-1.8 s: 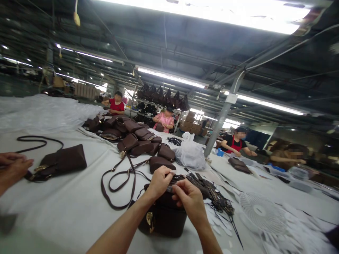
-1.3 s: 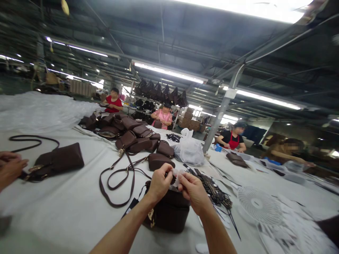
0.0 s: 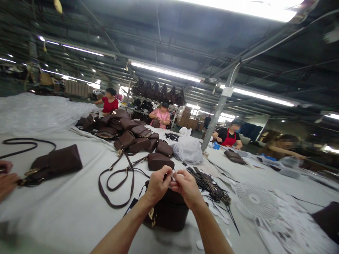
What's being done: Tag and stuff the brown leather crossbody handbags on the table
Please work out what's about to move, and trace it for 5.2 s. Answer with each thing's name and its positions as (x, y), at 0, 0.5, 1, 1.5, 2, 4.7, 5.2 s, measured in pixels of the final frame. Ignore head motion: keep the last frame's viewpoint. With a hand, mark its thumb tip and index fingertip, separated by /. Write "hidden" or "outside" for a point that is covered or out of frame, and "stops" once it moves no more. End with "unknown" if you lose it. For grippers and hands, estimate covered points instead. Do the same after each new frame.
brown leather crossbody handbag with black tag: (166, 209) (165, 208) (167, 213) (169, 208) (174, 203) (166, 208) (169, 204)
white paper strap wrap: (173, 177) (171, 175) (175, 168) (176, 175) (177, 175) hidden hidden
left hand: (170, 174)/(172, 177) (168, 173)/(171, 175) (173, 184)/(180, 176) (165, 176)/(170, 171) (170, 208)/(171, 213) (172, 237)/(177, 232) (169, 219)/(169, 228)
right hand: (173, 172)/(174, 175) (175, 164)/(174, 168) (178, 150)/(175, 151) (181, 178)/(180, 179) (178, 180)/(176, 178) unknown

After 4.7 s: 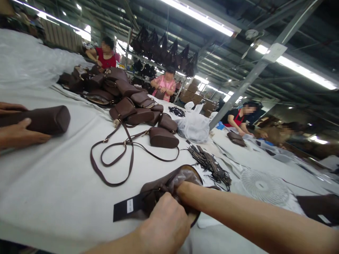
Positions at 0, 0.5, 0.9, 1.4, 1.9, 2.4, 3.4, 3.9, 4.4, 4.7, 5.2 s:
brown leather crossbody handbag with black tag: (171, 195) (174, 191) (174, 191) (184, 209) (200, 230) (190, 215) (218, 249) (214, 247) (207, 241) (214, 244) (217, 247)
left hand: (177, 230)/(183, 225) (174, 209)/(174, 219) (172, 212)/(175, 217) (189, 195)/(183, 200) (193, 189)/(191, 192) (183, 174)/(190, 166) outside/(233, 249) outside (225, 244)/(221, 250) (225, 231)/(228, 217) (231, 225)/(225, 234)

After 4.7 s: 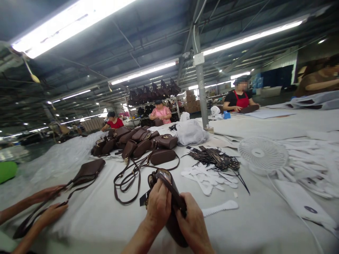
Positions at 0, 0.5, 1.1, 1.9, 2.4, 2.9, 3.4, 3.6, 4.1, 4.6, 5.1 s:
brown leather crossbody handbag with black tag: (171, 205) (170, 205) (178, 208) (182, 209) (179, 208) (177, 209) (181, 208) (183, 208) (185, 214) (191, 212) (190, 212)
left hand: (168, 190)/(173, 183) (172, 186)/(171, 193) (161, 181)/(162, 187) (169, 199)/(172, 194) (169, 206)/(173, 197) (170, 206)/(176, 198) (175, 207)/(177, 199) (181, 209)/(183, 199) (184, 207)/(187, 195) (190, 218)/(191, 199) (190, 215)/(190, 197)
right hand: (180, 206)/(177, 203) (181, 206)/(178, 205) (191, 205)/(192, 204) (194, 200)/(192, 189) (179, 207)/(175, 200) (185, 203)/(177, 199) (193, 192)/(190, 196) (192, 198)/(189, 202) (188, 197)/(193, 194) (199, 208)/(203, 204) (200, 204)/(202, 200)

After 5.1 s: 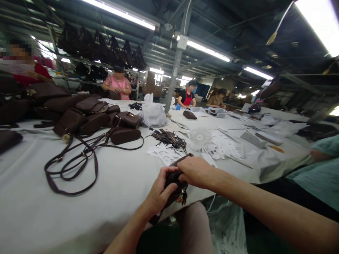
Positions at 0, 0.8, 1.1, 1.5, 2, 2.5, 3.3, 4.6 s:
brown leather crossbody handbag with black tag: (174, 183) (174, 180) (175, 180) (175, 181) (174, 180) (176, 183) (164, 181) (165, 179)
left hand: (175, 186)/(175, 172) (170, 181)/(169, 167) (172, 183)/(169, 167) (173, 185)/(169, 166) (169, 183)/(168, 167) (173, 185)/(172, 170) (159, 190)/(160, 166) unknown
right hand: (183, 176)/(182, 173) (186, 177)/(182, 180) (178, 179)/(178, 177) (180, 180)/(178, 171) (179, 170)/(173, 173) (173, 175)/(176, 173) (158, 175)/(163, 173) (178, 190)/(176, 172)

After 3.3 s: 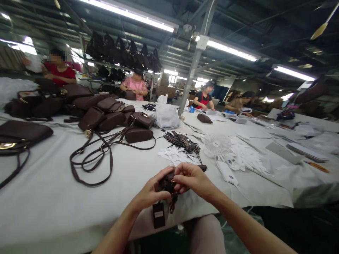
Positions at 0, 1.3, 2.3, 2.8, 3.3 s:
brown leather crossbody handbag with black tag: (174, 185) (179, 184) (210, 140) (224, 119) (224, 119)
brown leather crossbody handbag with long strap: (142, 120) (142, 120) (145, 119) (152, 119) (167, 186)
right hand: (171, 179)/(176, 178) (190, 198)/(189, 178) unknown

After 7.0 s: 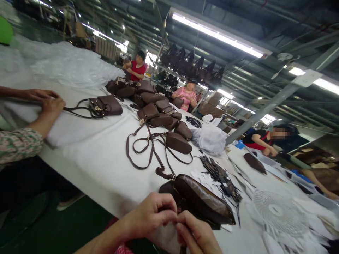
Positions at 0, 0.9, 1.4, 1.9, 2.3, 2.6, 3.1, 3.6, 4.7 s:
brown leather crossbody handbag with long strap: (197, 201) (192, 205) (192, 206) (190, 207) (188, 206) (190, 209) (193, 208) (193, 208) (196, 207)
black hang tag with white label and string: hidden (211, 212) (210, 212) (209, 215) (204, 210) (202, 210) (200, 210) (200, 210) hidden
left hand: (174, 213)/(176, 220) (172, 186)/(176, 186) (172, 185)/(176, 185) (174, 178)/(179, 180) (169, 177)/(170, 182) (165, 174)/(165, 178) (170, 173)/(170, 171) (168, 170)/(168, 171) (175, 175)/(175, 164)
right hand: (179, 222)/(177, 234) (182, 170)/(186, 176) (182, 170)/(186, 176) (180, 171)/(181, 177) (180, 176)/(175, 175) (171, 177)/(170, 175) (171, 172)/(172, 177) (173, 169)/(174, 177) (178, 188)/(174, 189)

